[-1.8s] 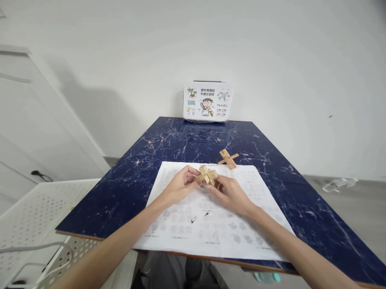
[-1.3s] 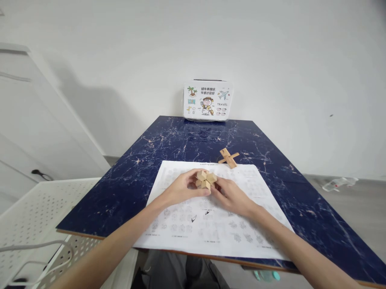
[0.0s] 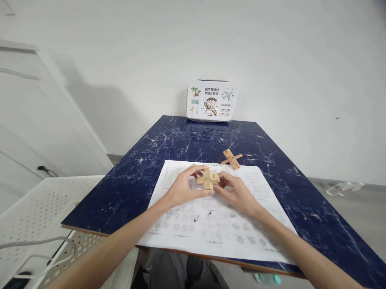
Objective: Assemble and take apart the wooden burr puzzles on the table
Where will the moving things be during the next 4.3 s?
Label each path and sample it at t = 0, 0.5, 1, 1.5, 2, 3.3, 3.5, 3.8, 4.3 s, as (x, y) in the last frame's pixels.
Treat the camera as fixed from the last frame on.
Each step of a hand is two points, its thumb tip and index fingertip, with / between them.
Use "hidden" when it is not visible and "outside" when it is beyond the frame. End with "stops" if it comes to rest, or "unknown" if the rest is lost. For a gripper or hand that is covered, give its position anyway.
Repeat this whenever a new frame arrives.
light wooden notched bar: (207, 180) (207, 180) (205, 190) (198, 188) (198, 178) stops
light wooden notched bar: (209, 179) (208, 179) (212, 187) (219, 180) (219, 172) (206, 168) (195, 164) (186, 167) (187, 177)
light wooden notched bar: (210, 180) (210, 180) (215, 191) (217, 185) (217, 175) (213, 200) (209, 175) (218, 174) (211, 176)
left hand: (213, 192)/(210, 171) (213, 192)/(209, 178) (216, 208)/(217, 194) (217, 208)/(212, 187) (208, 187)/(206, 173) (206, 177)/(201, 183) (195, 168)/(190, 178) (190, 170)/(181, 180) (193, 176)/(187, 176)
right hand: (213, 185)/(214, 186) (212, 188)/(214, 185) (213, 207)/(204, 185) (221, 180)/(220, 187) (220, 171)/(222, 181) (217, 203)/(215, 213) (214, 178)/(216, 188) (216, 175)/(219, 181) (214, 183)/(213, 175)

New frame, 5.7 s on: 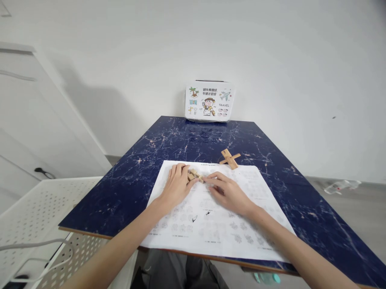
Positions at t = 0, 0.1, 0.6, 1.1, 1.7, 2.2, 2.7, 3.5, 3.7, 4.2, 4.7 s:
light wooden notched bar: (193, 175) (193, 175) (192, 176) (191, 174) (190, 176) (191, 177) (191, 178) (190, 177) (184, 171) (174, 165) (166, 167)
light wooden notched bar: (189, 178) (189, 178) (190, 179) (190, 179) (190, 180) (190, 181) (190, 182) (188, 180) (181, 174) (173, 172) (163, 170)
light wooden notched bar: (199, 177) (200, 178) (200, 177) (201, 170) (201, 171) (196, 172) (201, 171) (194, 175) (186, 170) (175, 167) (163, 163)
left hand: (197, 179)/(192, 170) (196, 178)/(192, 170) (198, 181)/(194, 171) (196, 179)/(193, 170) (196, 180)/(194, 171) (197, 181)/(195, 170) (195, 180)/(194, 179) (198, 179)/(195, 170) (189, 172)/(186, 165) (180, 166)/(175, 156) (193, 178)/(196, 172)
right hand: (211, 188)/(200, 180) (211, 188)/(201, 180) (209, 193)/(198, 181) (211, 187)/(203, 172) (208, 188)/(201, 170) (205, 189)/(198, 172) (205, 190)/(199, 172) (205, 194)/(196, 177) (205, 192)/(198, 178) (215, 179)/(210, 172) (223, 173)/(217, 166)

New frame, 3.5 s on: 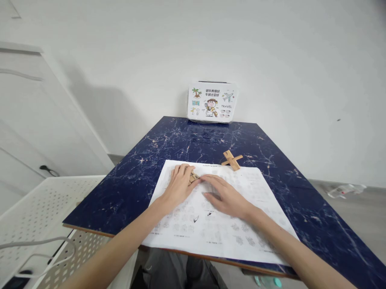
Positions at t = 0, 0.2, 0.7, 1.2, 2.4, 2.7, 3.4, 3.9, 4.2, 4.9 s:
light wooden notched bar: (192, 177) (186, 172) (176, 165) (169, 167) stops
light wooden notched bar: (191, 181) (184, 174) (176, 172) (166, 169) stops
light wooden notched bar: (196, 176) (188, 170) (178, 167) (166, 163) stops
flat brown slotted wooden piece: (232, 160) (232, 160) (232, 160) (231, 160) (203, 176) (204, 180) (204, 181) (206, 178) (207, 177) (214, 174)
flat brown slotted wooden piece: (231, 161) (231, 161) (231, 161) (228, 158) (204, 180) (204, 183) (205, 185) (207, 190) stops
flat brown notched wooden piece: hidden hidden hidden hidden (201, 173) (203, 175) (206, 177) (207, 182) stops
left hand: (199, 180)/(197, 171) (190, 173)/(188, 165) (182, 166)/(177, 156) (195, 178)/(198, 173) (207, 192)/(203, 166) (207, 195)/(205, 170) (209, 198)/(205, 170) (210, 205)/(208, 175) (210, 207)/(206, 175) (211, 205)/(209, 183)
right hand: (207, 194)/(198, 178) (207, 192)/(200, 179) (217, 179)/(212, 173) (225, 175)/(220, 167) (216, 179)/(215, 178) (214, 181)/(211, 180) (212, 182)/(210, 184) (216, 180)/(212, 181) (216, 178)/(213, 179) (218, 175)/(217, 176)

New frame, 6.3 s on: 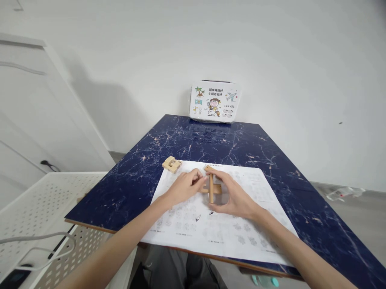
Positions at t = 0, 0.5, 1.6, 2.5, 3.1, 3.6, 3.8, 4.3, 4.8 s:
flat brown slotted wooden piece: (210, 170) (210, 170) (210, 170) (210, 170) (210, 170) (209, 177) (208, 182) (211, 187) (216, 193)
flat brown slotted wooden piece: (211, 189) (215, 184) (219, 182) (222, 181) (226, 180) (224, 183) (224, 185) (219, 180) (221, 184)
flat brown notched wooden piece: (211, 189) (209, 183) (207, 182) (206, 180) (205, 183) (208, 189) (207, 190) (205, 192) (208, 198)
left hand: (206, 179)/(200, 185) (206, 173)/(199, 177) (206, 171)/(200, 176) (202, 168)/(196, 173) (201, 176)/(197, 178) (205, 190)/(208, 188) (206, 194)/(209, 180) (201, 198)/(211, 187) (211, 206)/(220, 187)
right hand: (211, 205)/(208, 171) (214, 200)/(212, 167) (218, 196)/(215, 163) (222, 194)/(217, 169) (220, 184)/(216, 172) (219, 184)/(209, 176) (218, 185)/(208, 180) (220, 178)/(219, 174) (217, 178)/(215, 180)

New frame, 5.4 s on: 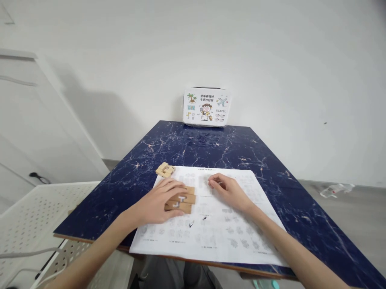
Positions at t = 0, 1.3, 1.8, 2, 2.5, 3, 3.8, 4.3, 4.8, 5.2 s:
flat brown slotted wooden piece: (183, 198) (159, 186) stops
flat brown slotted wooden piece: (185, 190) (162, 179) stops
flat brown notched wooden piece: (179, 206) (155, 194) stops
left hand: (183, 215)/(190, 195) (153, 152)/(166, 155) (163, 156)/(166, 158) (163, 158)/(163, 162) (162, 161)/(152, 168) (162, 163)/(153, 170) (161, 163)/(152, 169) (162, 162)/(153, 168) (169, 167)/(169, 163) (169, 176)/(169, 162)
right hand: (211, 181)/(209, 184) (210, 183)/(209, 187) (211, 182)/(210, 187) (212, 182)/(210, 186) (213, 185)/(210, 187) (215, 189)/(213, 190) (216, 187)/(216, 194) stops

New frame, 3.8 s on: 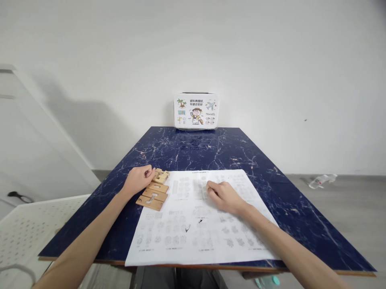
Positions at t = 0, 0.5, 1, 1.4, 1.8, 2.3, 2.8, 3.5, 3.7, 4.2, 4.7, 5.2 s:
light wooden notched bar: (160, 176) (160, 176) (160, 175) (160, 175) (157, 171) (177, 175) (199, 186) (198, 186) (200, 183) (196, 180) (193, 177) (197, 182)
light wooden notched bar: (159, 180) (159, 180) (159, 180) (158, 179) (155, 174) (174, 179) (197, 190) (195, 189) (197, 185) (193, 182) stops
light wooden notched bar: (162, 173) (162, 173) (162, 172) (161, 173) (159, 168) (181, 171) (201, 182) (208, 172) (208, 171) (207, 181) (203, 184) (198, 189)
left hand: (155, 171)/(145, 177) (156, 169)/(146, 176) (162, 174)/(163, 170) (163, 183)/(162, 169) (161, 177)/(156, 168) (180, 184)/(177, 170) (204, 196)/(198, 182) (194, 188)/(191, 184) (195, 183)/(191, 181) (200, 184)/(196, 178) (196, 173)/(198, 179) (199, 178)/(200, 182)
right hand: (211, 190)/(211, 197) (211, 191)/(211, 197) (210, 191)/(209, 197) (210, 190)/(209, 196) (210, 190)/(207, 196) (211, 182)/(207, 187) (210, 181)/(207, 180) (212, 174)/(212, 174) (215, 172)/(211, 175) (214, 178)/(202, 177) (210, 181)/(201, 181) (206, 186)/(199, 184)

